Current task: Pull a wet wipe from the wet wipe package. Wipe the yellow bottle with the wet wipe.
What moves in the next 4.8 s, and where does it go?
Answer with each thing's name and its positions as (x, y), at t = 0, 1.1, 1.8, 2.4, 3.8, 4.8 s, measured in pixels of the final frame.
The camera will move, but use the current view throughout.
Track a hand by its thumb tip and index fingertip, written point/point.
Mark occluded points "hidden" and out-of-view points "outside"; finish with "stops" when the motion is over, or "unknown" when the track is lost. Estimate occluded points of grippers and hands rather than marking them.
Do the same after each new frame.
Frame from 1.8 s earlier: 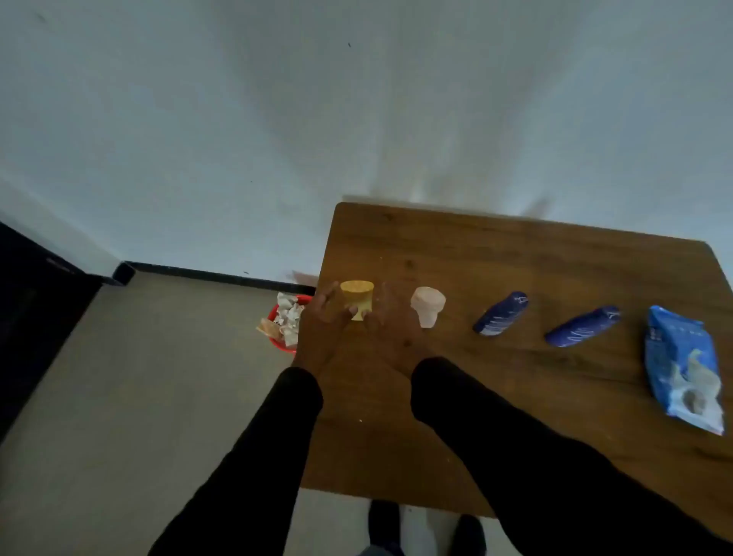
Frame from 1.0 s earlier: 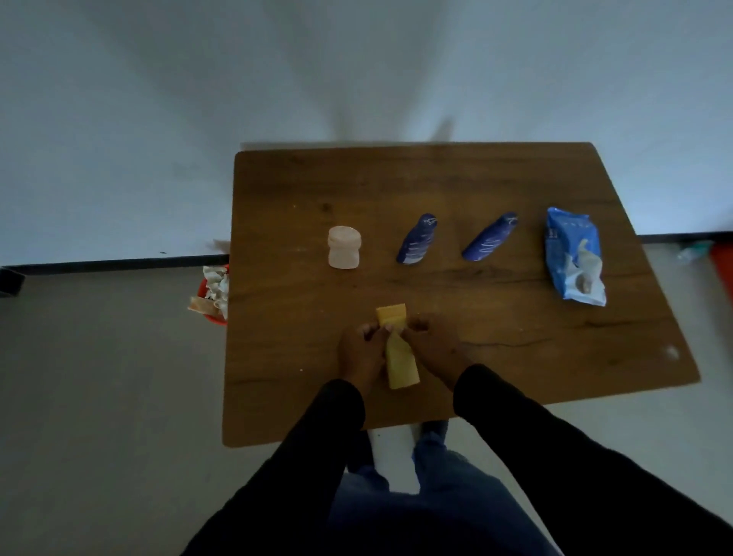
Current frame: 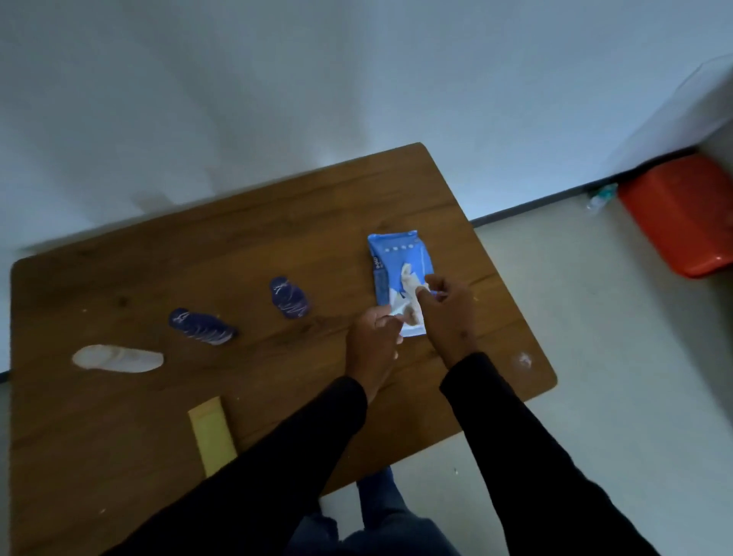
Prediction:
yellow lotion bottle: (213, 437) (213, 437) (213, 437) (218, 444) (43, 434) outside
white wet wipe: hidden (356, 318) (225, 386) (260, 442) outside outside
left hand: (399, 316)/(397, 311) (334, 303)/(350, 304) (218, 405)/(241, 427) (204, 432)/(187, 434) outside/(69, 370) outside/(29, 408)
right hand: (416, 285)/(421, 281) (349, 311)/(342, 325) (220, 345)/(205, 349) (237, 429)/(238, 427) (20, 449)/outside outside

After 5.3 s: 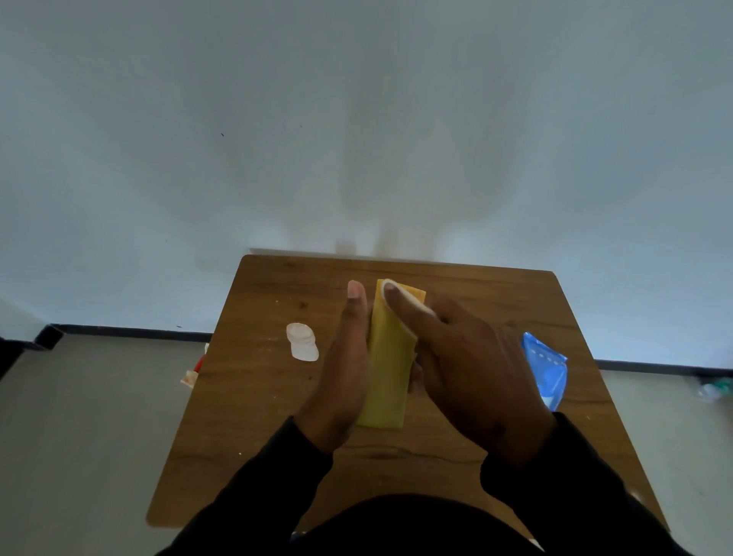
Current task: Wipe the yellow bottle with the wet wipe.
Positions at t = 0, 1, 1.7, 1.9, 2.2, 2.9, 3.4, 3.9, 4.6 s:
yellow lotion bottle: (389, 354) (381, 341) (379, 337) (380, 335) (381, 336) (398, 349) (400, 347) (395, 334) (385, 336)
white wet wipe: (410, 300) (398, 316) (416, 318) (417, 320) (419, 323) (414, 318) (413, 314) (410, 317) (407, 326)
left hand: (360, 289)/(416, 313) (349, 279)/(405, 310) (353, 272)/(414, 298) (356, 271)/(416, 298) (356, 271)/(417, 295) (375, 292)/(420, 317) (362, 279)/(428, 311) (355, 266)/(426, 307) (362, 271)/(415, 287)
right hand: (411, 339)/(386, 277) (417, 350)/(380, 298) (438, 337)/(396, 292) (441, 334)/(397, 288) (442, 335)/(398, 287) (438, 332)/(391, 289) (431, 329)/(394, 273) (429, 335)/(391, 278) (437, 343)/(389, 294)

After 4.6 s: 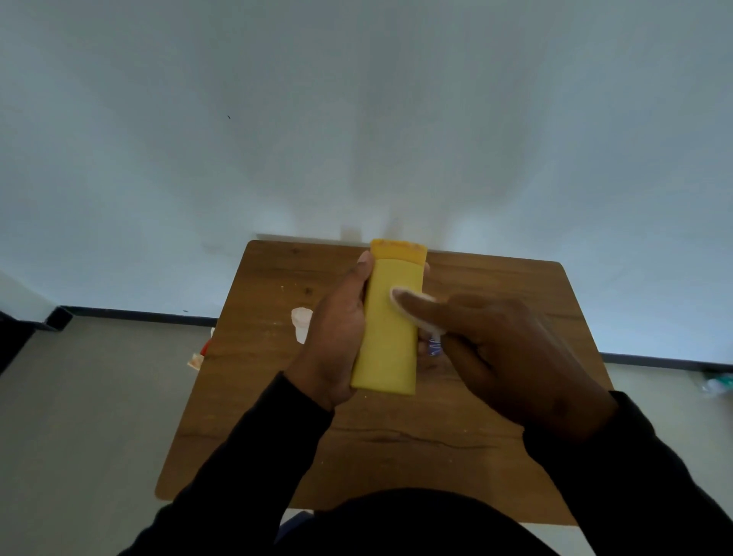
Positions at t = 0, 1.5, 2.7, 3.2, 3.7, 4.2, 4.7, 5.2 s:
yellow lotion bottle: (391, 318) (398, 315) (383, 289) (387, 291) (391, 296) (375, 292) stops
white wet wipe: (412, 308) (401, 330) (426, 300) (417, 309) (394, 331) (392, 353) (412, 344) (409, 348)
left hand: (368, 254)/(421, 272) (371, 258)/(431, 273) (364, 242)/(416, 253) (365, 243)/(417, 253) (368, 247)/(419, 263) (350, 245)/(402, 255) (357, 250)/(408, 260) (356, 247)/(406, 261)
right hand: (442, 326)/(395, 277) (420, 332)/(375, 291) (437, 304)/(407, 257) (432, 313)/(394, 272) (409, 337)/(368, 299) (405, 358)/(358, 317) (430, 343)/(380, 302) (427, 345)/(376, 311)

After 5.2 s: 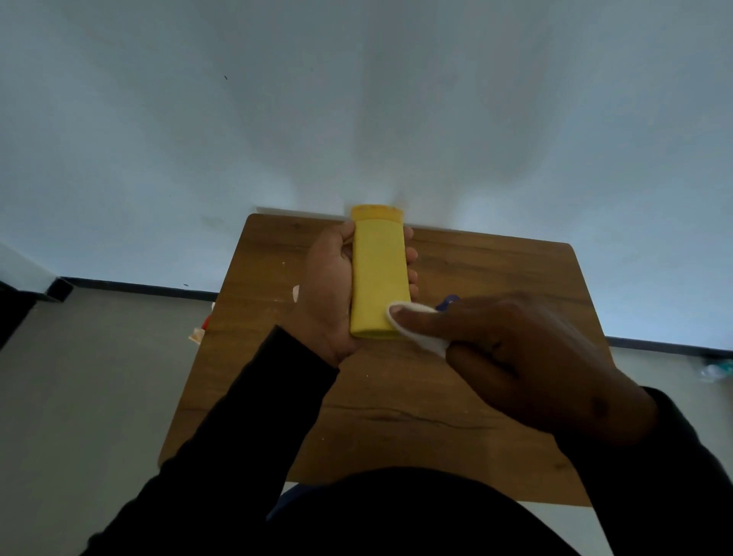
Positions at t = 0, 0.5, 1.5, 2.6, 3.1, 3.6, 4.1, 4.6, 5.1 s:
yellow lotion bottle: (379, 272) (390, 275) (401, 293) (432, 325) (427, 318) (418, 315) (422, 319) (422, 313) (428, 314)
white wet wipe: (419, 332) (411, 321) (415, 311) (507, 278) (491, 283) (456, 279) (432, 306) (444, 316) (472, 288)
left hand: (363, 222)/(416, 238) (363, 225)/(416, 241) (372, 240)/(425, 256) (450, 261)/(442, 282) (415, 251)/(466, 276) (402, 243)/(472, 281) (400, 250)/(453, 283) (395, 246)/(451, 273) (407, 244)/(472, 278)
right hand: (440, 329)/(384, 292) (429, 327)/(376, 286) (433, 319)/(382, 271) (512, 285)/(508, 232) (501, 292)/(481, 236) (479, 292)/(434, 233) (462, 315)/(401, 261) (465, 325)/(416, 263) (494, 313)/(441, 252)

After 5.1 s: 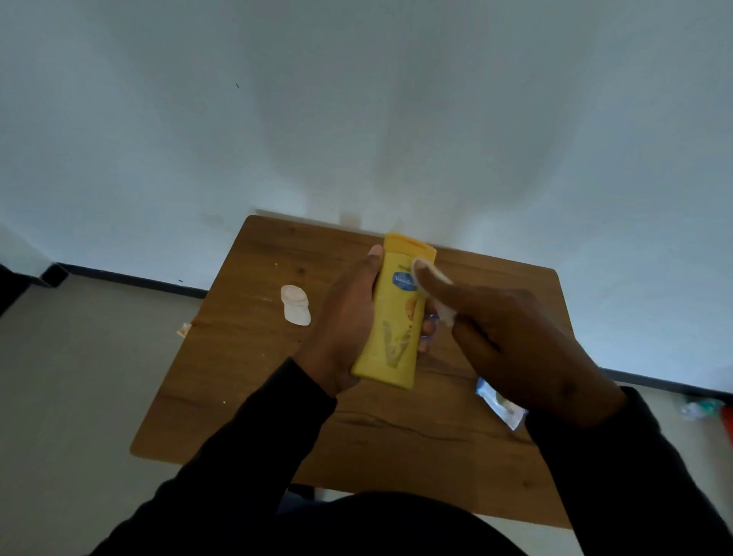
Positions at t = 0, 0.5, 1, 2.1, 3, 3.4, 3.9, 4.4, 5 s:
yellow lotion bottle: (396, 312) (392, 308) (362, 283) (368, 280) (374, 281) (375, 278) (379, 272) (384, 277) (390, 276)
white wet wipe: (435, 289) (439, 288) (372, 283) (391, 259) (410, 285) (401, 291) (401, 305) (403, 322) (394, 312)
left hand: (381, 246)/(438, 282) (384, 243)/(446, 282) (345, 220)/(400, 250) (356, 220)/(412, 250) (367, 218)/(425, 256) (366, 223)/(423, 246) (367, 216)/(425, 244) (369, 221)/(423, 249) (370, 221)/(426, 249)
right hand: (454, 313)/(410, 254) (460, 306)/(422, 240) (395, 294)/(355, 240) (412, 272)/(380, 212) (433, 293)/(388, 234) (423, 295)/(382, 241) (425, 307)/(375, 253) (427, 320)/(374, 273) (416, 312)/(367, 264)

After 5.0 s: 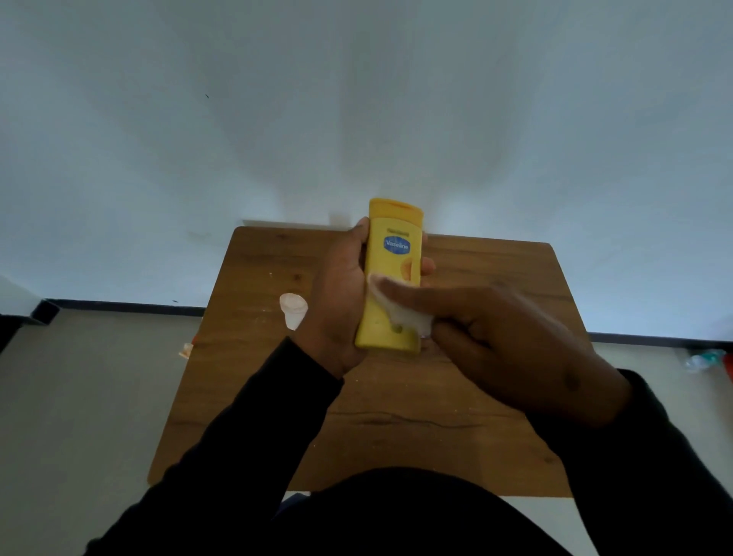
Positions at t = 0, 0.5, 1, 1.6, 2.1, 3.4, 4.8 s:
yellow lotion bottle: (392, 275) (374, 271) (363, 273) (358, 276) (335, 275) (393, 307) (378, 271)
white wet wipe: (403, 313) (407, 338) (399, 330) (403, 309) (383, 299) (424, 259) (443, 277)
left hand: (365, 221)/(424, 242) (343, 224)/(402, 237) (333, 226)/(388, 233) (321, 228)/(374, 233) (301, 250)/(351, 249) (391, 236)/(434, 273) (414, 280)/(415, 270)
right hand: (425, 310)/(368, 268) (423, 334)/(364, 291) (415, 332)/(357, 284) (414, 313)/(373, 252) (395, 336)/(372, 250) (437, 273)/(406, 204) (460, 307)/(443, 232)

